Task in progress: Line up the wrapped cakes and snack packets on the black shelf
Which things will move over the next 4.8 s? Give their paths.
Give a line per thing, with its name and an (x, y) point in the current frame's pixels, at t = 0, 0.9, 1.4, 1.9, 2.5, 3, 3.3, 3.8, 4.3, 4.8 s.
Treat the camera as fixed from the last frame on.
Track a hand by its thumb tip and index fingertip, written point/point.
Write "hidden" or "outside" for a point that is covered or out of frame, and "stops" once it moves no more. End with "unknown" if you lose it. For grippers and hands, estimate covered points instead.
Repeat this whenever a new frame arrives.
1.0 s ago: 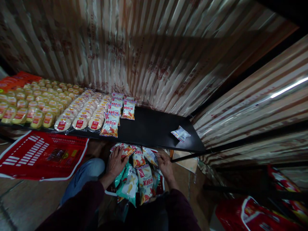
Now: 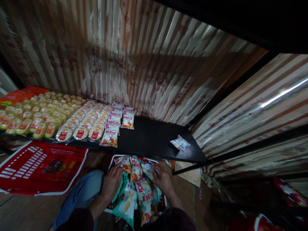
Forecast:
white and orange snack packet with striped ends: (136, 169) (138, 174) (139, 176) (137, 181) (131, 163) stops
left hand: (120, 172)/(123, 169) (128, 182)/(135, 180) (126, 176)/(128, 171) (137, 170)/(136, 168) (130, 158)/(127, 157) (128, 155)/(127, 156) (128, 153)/(126, 155) (129, 150)/(127, 153) (125, 150)/(124, 153) (125, 152)/(124, 154)
right hand: (153, 171)/(151, 169) (149, 161)/(146, 159) (146, 163)/(148, 157) (141, 165)/(144, 154) (138, 172)/(139, 167) (134, 176)/(139, 165) (138, 174)/(139, 169) (136, 174)/(139, 169) (137, 175)/(141, 171) (133, 178)/(140, 166)

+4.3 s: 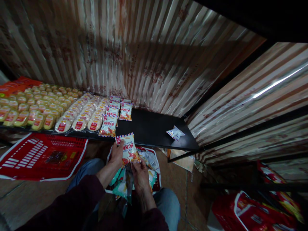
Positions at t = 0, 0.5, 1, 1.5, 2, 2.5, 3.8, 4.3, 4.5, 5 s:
white and orange snack packet with striped ends: (128, 149) (128, 150) (129, 151) (135, 148) (134, 147) (133, 143) (130, 146) stops
right hand: (135, 160)/(138, 157) (131, 163)/(138, 153) (131, 167)/(135, 155) (134, 162)/(140, 155) (133, 161)/(138, 154) (134, 154)/(137, 153) (133, 164)/(132, 152) (130, 168)/(127, 156) (129, 168)/(127, 156) (135, 160)/(135, 151)

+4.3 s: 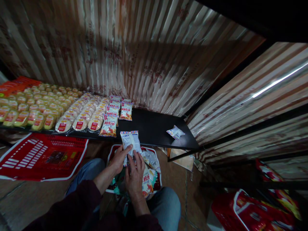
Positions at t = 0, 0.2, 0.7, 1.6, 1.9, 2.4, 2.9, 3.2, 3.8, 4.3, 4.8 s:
white and orange snack packet with striped ends: (131, 147) (130, 146) (130, 148) (131, 146) (132, 144) (138, 147) (143, 143) (139, 142) (137, 142) (136, 141) (134, 140)
left hand: (133, 146)/(132, 144) (132, 145)/(131, 143) (131, 147)/(131, 144) (132, 147)/(132, 143) (130, 144)/(132, 143) (130, 143)/(134, 141) (133, 142)/(132, 139) (134, 141)/(132, 139) (134, 143)/(131, 140) (132, 141)/(130, 139) (132, 138)/(130, 138)
right hand: (131, 167)/(128, 155) (130, 167)/(128, 156) (136, 160)/(135, 151) (131, 158)/(133, 148) (129, 158)/(136, 147) (134, 156)/(143, 146) (144, 149)/(146, 145) (142, 147)/(143, 143) (140, 147)/(141, 145) (139, 146)/(139, 144) (137, 144)/(137, 143)

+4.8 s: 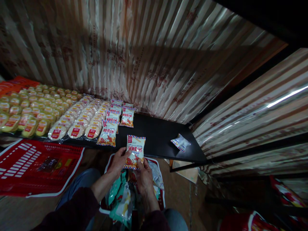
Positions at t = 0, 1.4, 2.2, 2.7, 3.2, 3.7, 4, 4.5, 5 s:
white and orange snack packet with striped ends: (135, 152) (132, 144) (132, 140) (132, 132) (130, 129) (130, 124) stops
left hand: (133, 150)/(131, 149) (128, 142)/(127, 142) (126, 137)/(126, 136) (126, 142)/(125, 134) (126, 142)/(127, 134) (126, 141)/(127, 132) stops
right hand: (139, 159)/(139, 155) (136, 153)/(137, 151) (134, 147)/(136, 145) (134, 139)/(136, 138) (133, 134)/(134, 133) (133, 130)/(134, 130) (132, 129)/(133, 129) (132, 129)/(132, 128) (131, 127)/(134, 121)

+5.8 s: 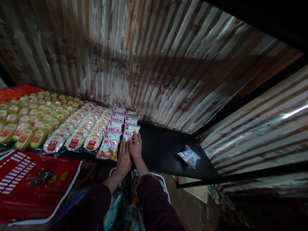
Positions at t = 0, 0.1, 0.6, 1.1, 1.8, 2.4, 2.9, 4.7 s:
white and orange snack packet with striped ends: hidden hidden hidden hidden (136, 187) (138, 194) (139, 195) (142, 199)
left hand: (129, 152)/(129, 141) (129, 152)/(129, 141) (128, 153)/(129, 142) (128, 167)/(134, 160) (135, 205)/(137, 191) (135, 226)/(139, 207) (139, 205)/(140, 191) (138, 185)/(140, 182)
right hand: (131, 139)/(134, 132) (131, 139)/(134, 132) (134, 142)/(137, 135) (144, 163)/(141, 157) (144, 198)/(139, 191) (159, 207)/(159, 193) (169, 206)/(169, 193) (156, 185)/(157, 186)

